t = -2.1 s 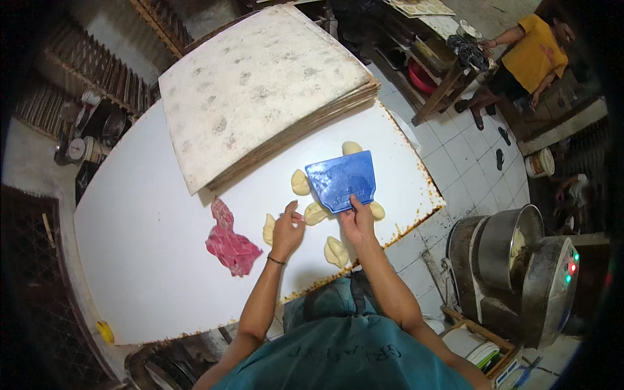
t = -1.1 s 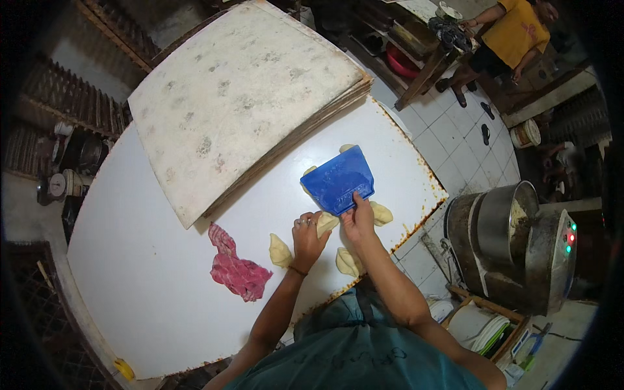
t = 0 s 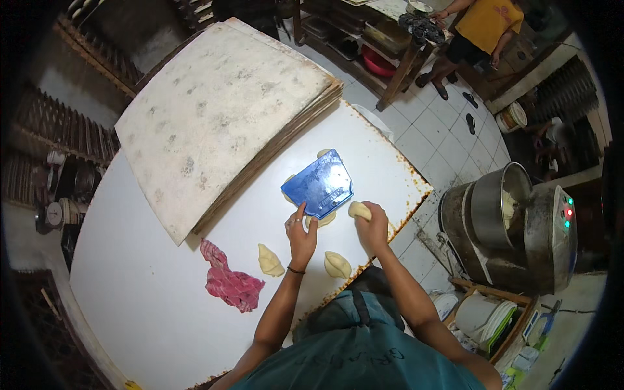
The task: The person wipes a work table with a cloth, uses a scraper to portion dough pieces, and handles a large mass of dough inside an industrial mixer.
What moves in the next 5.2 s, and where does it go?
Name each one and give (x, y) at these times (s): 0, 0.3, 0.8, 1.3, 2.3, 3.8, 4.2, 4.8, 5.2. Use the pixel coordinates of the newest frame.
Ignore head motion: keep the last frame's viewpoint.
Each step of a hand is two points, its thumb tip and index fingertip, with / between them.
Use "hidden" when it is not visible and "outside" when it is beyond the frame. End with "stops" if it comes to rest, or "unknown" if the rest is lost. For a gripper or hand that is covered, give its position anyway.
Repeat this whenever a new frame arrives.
small dough piece: (361, 211) (371, 200) (352, 199) stops
small dough piece: (270, 261) (270, 261) (270, 261) (270, 261) hidden (273, 245) (299, 200) (310, 192) (306, 193)
small dough piece: (337, 264) (337, 264) (337, 264) (337, 264) (337, 264) (332, 259) (363, 229) (332, 176) (332, 176)
left hand: (313, 222)/(303, 205) (310, 217)/(301, 208) (312, 216)/(302, 205) (314, 219)/(306, 207) (280, 249)/(265, 235) (271, 242)/(267, 230) (292, 197)/(296, 183) (322, 204)/(305, 180) (328, 213)/(311, 186)
right hand: (360, 218)/(366, 202) (368, 202)/(374, 196) (344, 207)/(353, 184) (341, 210)/(348, 187) (305, 192)/(319, 162) (327, 284)/(324, 264) (370, 218)/(360, 210) (332, 192)/(334, 167) (326, 202)/(329, 177)

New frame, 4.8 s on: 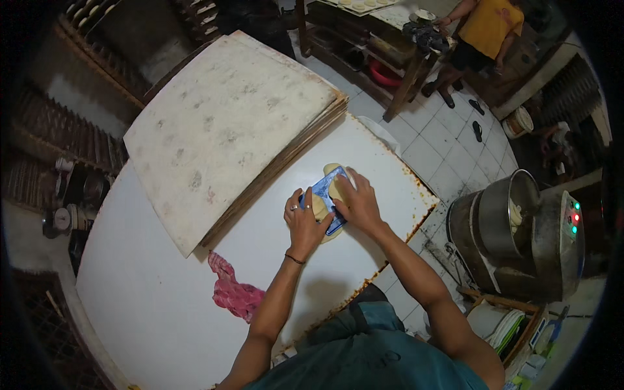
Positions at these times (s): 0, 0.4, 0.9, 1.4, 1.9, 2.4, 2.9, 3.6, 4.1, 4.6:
small dough piece: (338, 190) (339, 190) (355, 193) (355, 193) hidden hidden hidden hidden hidden hidden
left hand: (329, 218)/(312, 194) (335, 226)/(318, 200) (404, 301)/(404, 297) (421, 260)/(407, 250) (416, 194)/(417, 196) (463, 129)/(458, 130) (453, 118)/(449, 121) (468, 85)/(466, 89) (479, 98)/(474, 99) (476, 98)/(472, 99)
right hand: (338, 205)/(341, 181) (333, 216)/(336, 191) (441, 305)/(443, 304) (434, 352)/(429, 354) (477, 266)/(473, 267) (511, 211)/(506, 212) (506, 220)/(501, 231) (495, 225)/(493, 234) (509, 211)/(507, 224) (489, 208)/(480, 219)

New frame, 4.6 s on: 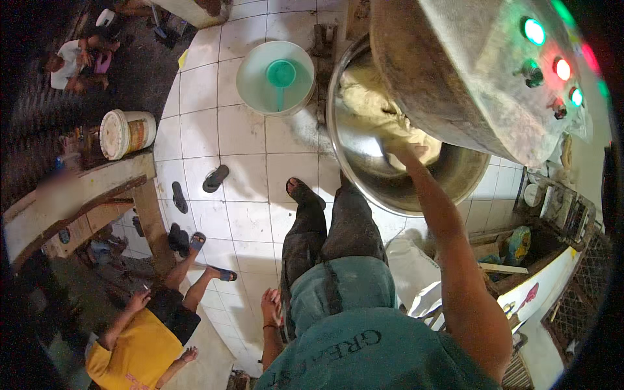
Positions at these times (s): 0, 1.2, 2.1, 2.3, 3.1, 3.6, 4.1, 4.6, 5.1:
left hand: (268, 293)/(269, 289) (303, 272)/(301, 265) (312, 256)/(311, 251) (312, 259)/(311, 254) (287, 259)/(285, 252) (271, 269)/(275, 266) (286, 298)/(289, 292) (303, 312)/(306, 312) (316, 310)/(319, 311)
right hand: (390, 155)/(398, 149) (393, 150)/(393, 141) (402, 138)/(403, 130) (406, 142)/(404, 134) (404, 161)/(399, 150) (338, 165)/(342, 160) (278, 100)/(276, 105) (323, 102)/(326, 106) (307, 101)/(308, 108)

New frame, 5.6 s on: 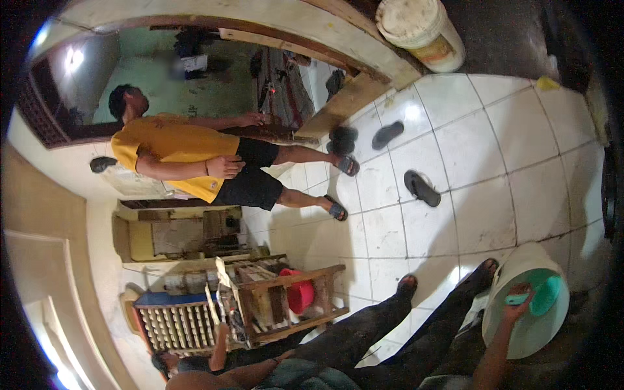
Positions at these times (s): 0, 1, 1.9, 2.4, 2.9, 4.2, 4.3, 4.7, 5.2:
green plastic water dipper: (544, 294) (521, 295) (539, 297) (526, 324) (491, 389) outside outside outside outside
left hand: (307, 348)/(309, 345) (306, 350)/(309, 348) (319, 358)/(322, 355) unknown
right hand: (531, 292)/(529, 281) (513, 298)/(510, 301) (534, 290)/(530, 284) (526, 299)/(524, 297) (523, 333)/(526, 324) outside outside outside outside

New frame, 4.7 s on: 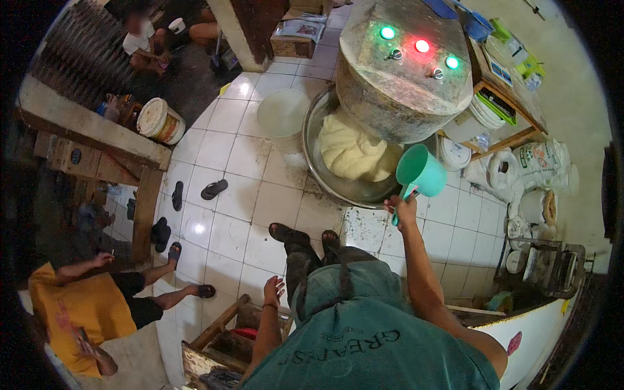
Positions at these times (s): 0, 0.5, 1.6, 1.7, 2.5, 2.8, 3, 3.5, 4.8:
green plastic water dipper: (420, 171) (424, 167) (450, 174) (448, 175) (465, 173) (451, 170) (438, 166) (456, 168) (440, 168)
right hand: (397, 198)/(399, 192) (419, 193)/(416, 187) (431, 198)/(433, 189) (429, 199)/(431, 189) (456, 192)/(455, 186) (431, 196)/(435, 186) (423, 193)/(426, 183) (444, 189)/(443, 181) (424, 192)/(428, 183)

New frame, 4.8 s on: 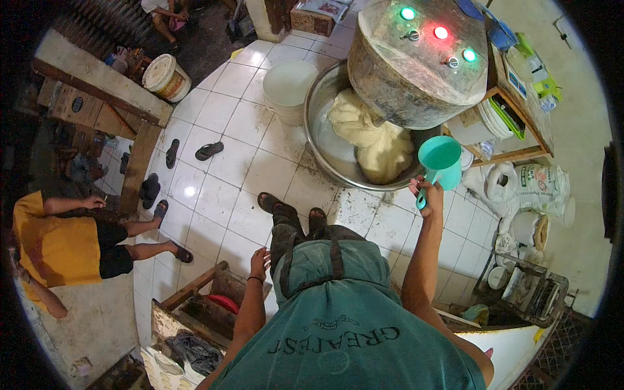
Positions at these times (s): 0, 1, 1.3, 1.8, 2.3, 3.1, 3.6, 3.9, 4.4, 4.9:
green plastic water dipper: (441, 160) (435, 152) (456, 158) (439, 159) (456, 163) (448, 160) (441, 162) (444, 157) (447, 165) (427, 155)
right hand: (421, 182)/(426, 173) (423, 178)/(424, 170) (447, 182)/(445, 174) (417, 184)/(422, 174) (447, 183)/(446, 175) (436, 183)/(435, 176) (417, 186)/(421, 176) (431, 181)/(432, 174) (420, 185)/(425, 178) (423, 180)/(422, 173)

